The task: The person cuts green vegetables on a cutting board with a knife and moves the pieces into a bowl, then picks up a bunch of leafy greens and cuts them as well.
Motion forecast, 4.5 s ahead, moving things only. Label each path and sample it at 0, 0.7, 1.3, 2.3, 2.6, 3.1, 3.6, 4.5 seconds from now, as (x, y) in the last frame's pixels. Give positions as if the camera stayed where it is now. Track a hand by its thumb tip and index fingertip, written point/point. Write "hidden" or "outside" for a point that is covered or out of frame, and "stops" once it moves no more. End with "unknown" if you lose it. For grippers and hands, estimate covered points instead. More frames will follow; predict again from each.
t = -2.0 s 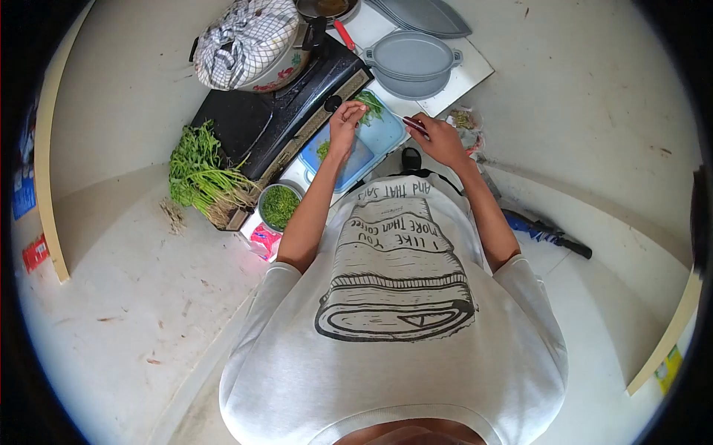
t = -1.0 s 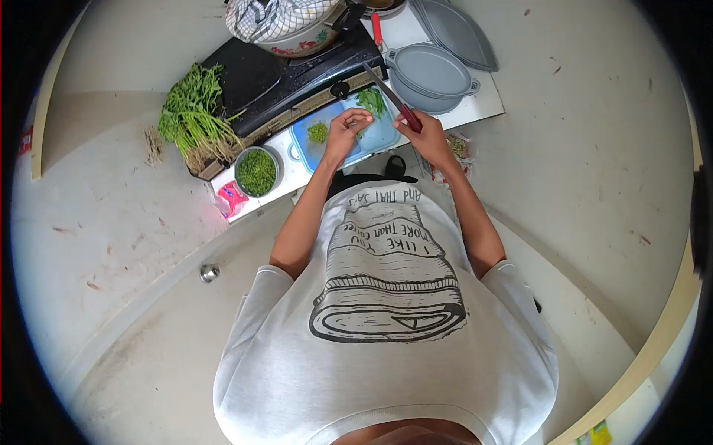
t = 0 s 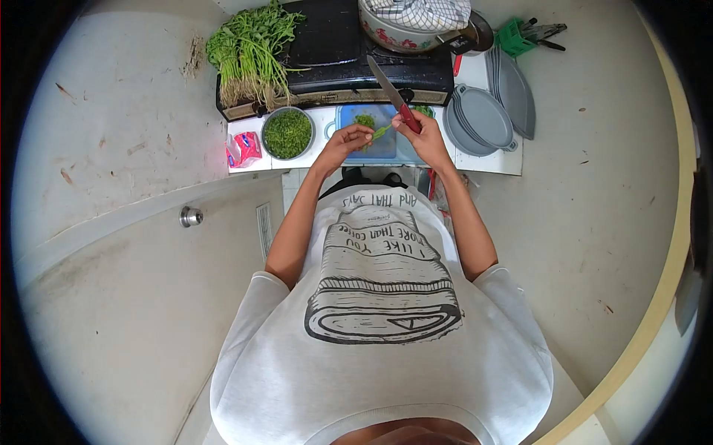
red-handled kitchen knife: (396, 97) (373, 89) (366, 94) (372, 145) (371, 153) (368, 154) (366, 153) (360, 147)
small bunch of green stems: (379, 133) (357, 123) (351, 122) (348, 138) (349, 141) stops
left hand: (368, 138)/(373, 135) (364, 128)/(364, 118) (356, 125)/(354, 121) (349, 144)/(350, 140) stops
right hand: (394, 124)/(395, 121) (371, 115)/(373, 114) (364, 117)/(369, 115) (378, 162)/(385, 162) (377, 168)/(387, 169) (377, 170)/(386, 167) (374, 169)/(384, 166) (364, 163)/(375, 163)

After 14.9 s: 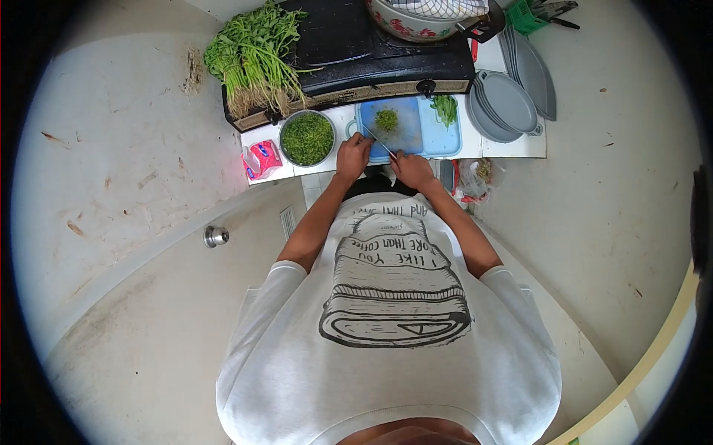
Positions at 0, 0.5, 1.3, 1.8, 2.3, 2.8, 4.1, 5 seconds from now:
red-handled kitchen knife: (383, 146) (393, 148) (388, 149) (402, 137) (405, 107) (409, 100) (426, 92) (407, 111)
small bunch of green stems: (373, 140) (374, 139) (375, 138) (368, 142) (378, 138) (388, 129) (396, 125) (398, 144)
left hand: (368, 147)/(373, 143) (369, 144)/(372, 141) (371, 143)/(374, 141) (367, 133)/(370, 131) (375, 132)/(378, 129) (382, 126)/(385, 124) (402, 130)/(400, 123) (406, 147)/(405, 143)
right hand: (391, 161)/(400, 159) (400, 165)/(410, 164) (395, 166)/(405, 164) (400, 156)/(407, 161) (387, 137)/(396, 136) (395, 128)/(402, 128) (412, 120)/(419, 119) (409, 139)/(415, 137)

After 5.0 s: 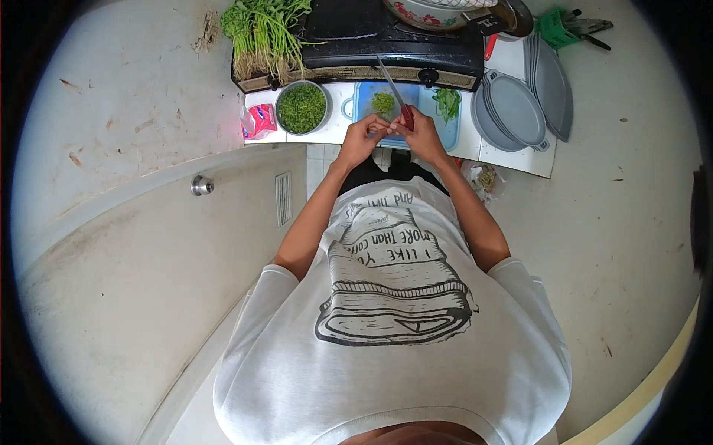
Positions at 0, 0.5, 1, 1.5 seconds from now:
red-handled kitchen knife: (397, 96) (382, 135) (389, 122) (386, 125)
small bunch of green stems: (382, 127) (347, 125) (339, 132) (344, 128)
left hand: (390, 132)/(390, 127) (356, 121)/(353, 118) (347, 125)/(346, 124) (352, 122)/(350, 120)
right hand: (393, 124)/(401, 123) (391, 149)/(402, 151) (395, 136)/(406, 139) (390, 139)/(400, 142)

